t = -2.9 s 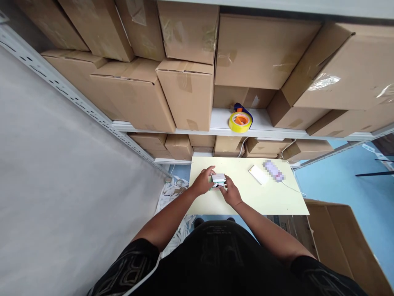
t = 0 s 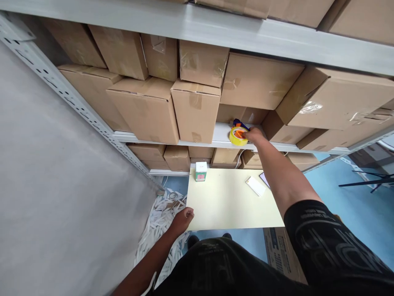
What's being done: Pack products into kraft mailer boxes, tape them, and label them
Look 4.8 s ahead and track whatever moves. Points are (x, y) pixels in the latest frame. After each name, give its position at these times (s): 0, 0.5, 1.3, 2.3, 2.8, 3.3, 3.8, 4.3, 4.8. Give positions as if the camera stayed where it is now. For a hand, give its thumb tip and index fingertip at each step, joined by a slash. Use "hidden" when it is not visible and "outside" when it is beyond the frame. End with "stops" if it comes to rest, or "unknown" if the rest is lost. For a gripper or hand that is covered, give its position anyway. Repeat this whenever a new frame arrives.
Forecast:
blue and orange tape dispenser with yellow roll: (239, 133) (252, 180) (256, 201) hidden hidden hidden hidden hidden (257, 202)
left hand: (192, 214)/(194, 213) (196, 215)/(197, 215) (230, 230)/(229, 228) outside unknown
right hand: (244, 131)/(249, 132) (257, 183)/(258, 184) (264, 201)/(263, 195) outside outside unknown

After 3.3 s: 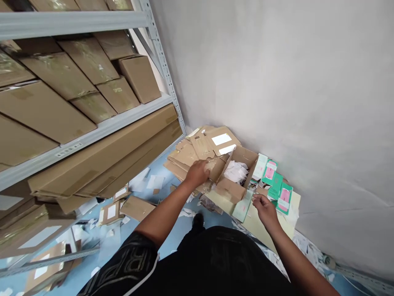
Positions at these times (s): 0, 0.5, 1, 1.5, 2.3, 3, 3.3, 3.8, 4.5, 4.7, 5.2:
kraft mailer box: (215, 144) (211, 141) (208, 123) (286, 175) hidden hidden hidden outside hidden hidden outside
left hand: (210, 171)/(210, 163) (203, 160)/(206, 154) (187, 129)/(192, 127) (226, 162)/(232, 160) outside unknown
right hand: (254, 198)/(253, 197) (247, 195)/(249, 196) (245, 203)/(248, 204) (292, 239)/(295, 230) unknown

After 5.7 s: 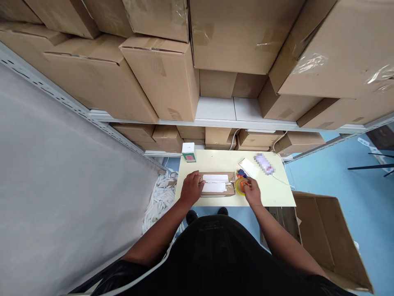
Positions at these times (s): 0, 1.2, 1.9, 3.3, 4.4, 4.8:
blue and orange tape dispenser with yellow roll: (241, 183) (249, 186) (227, 185) (218, 191) (218, 186) (227, 187)
kraft mailer box: (217, 184) (220, 187) (218, 192) (217, 196) (220, 191) (222, 189)
left hand: (203, 181)/(203, 179) (213, 203)/(218, 184) (213, 192)/(215, 190) (203, 189)/(205, 189) (212, 203)/(211, 178) (211, 203)/(211, 178)
right hand: (243, 183)/(245, 177) (254, 189)/(255, 186) (233, 190)/(228, 177) (229, 198)/(221, 184) (229, 191)/(220, 182) (239, 193)/(228, 183)

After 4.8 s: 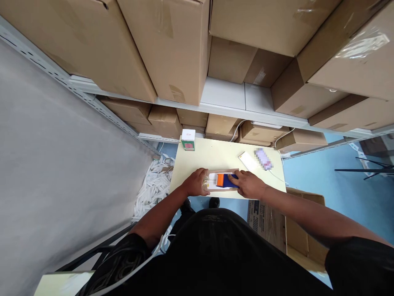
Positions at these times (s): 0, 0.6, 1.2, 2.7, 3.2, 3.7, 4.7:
blue and orange tape dispenser with yellow roll: (227, 180) (264, 181) (251, 192) (251, 187) stops
kraft mailer box: (220, 182) (222, 180) (222, 182) (223, 169) (221, 174) (222, 181) (204, 186)
left hand: (208, 194)/(210, 170) (206, 194)/(209, 170) (207, 196)/(208, 170) (207, 174)/(206, 166) (205, 176)/(204, 177) (207, 188)/(202, 177) (185, 201)/(184, 193)
right hand: (238, 188)/(228, 176) (273, 187)/(264, 177) (257, 192)/(252, 183) (242, 172)/(236, 173) (245, 178)/(237, 178) unknown

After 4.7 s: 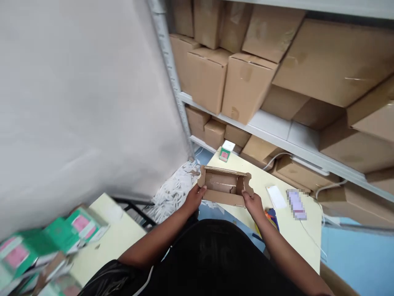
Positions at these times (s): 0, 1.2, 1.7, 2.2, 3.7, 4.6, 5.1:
kraft mailer box: (225, 186) outside outside hidden (202, 253) (233, 183) (235, 179)
white packing paper: hidden hidden hidden outside (191, 262) (225, 182) (230, 179)
left hand: (206, 187)/(207, 184) outside outside outside (165, 278)/(169, 268) (210, 167)/(210, 169) (232, 150)/(227, 142)
right hand: (243, 191)/(241, 197) outside outside unknown

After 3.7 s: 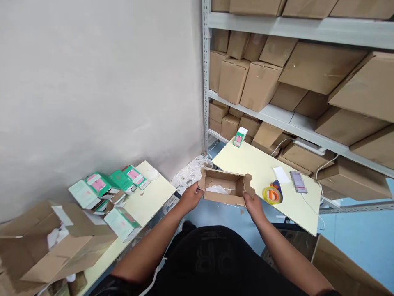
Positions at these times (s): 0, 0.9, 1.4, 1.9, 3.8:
green and white product carton: (240, 136) (240, 136) (238, 138) (240, 131) (250, 163)
kraft mailer box: (225, 187) (245, 156) (247, 153) (247, 150) (247, 157)
white packing paper: (217, 189) (239, 154) (243, 152) (243, 152) hidden
left hand: (203, 189)/(204, 188) (228, 140)/(228, 142) (245, 132)/(242, 126) (238, 117)/(234, 115) (247, 157)/(249, 153)
right hand: (243, 191)/(241, 198) (257, 163)/(255, 167) unknown

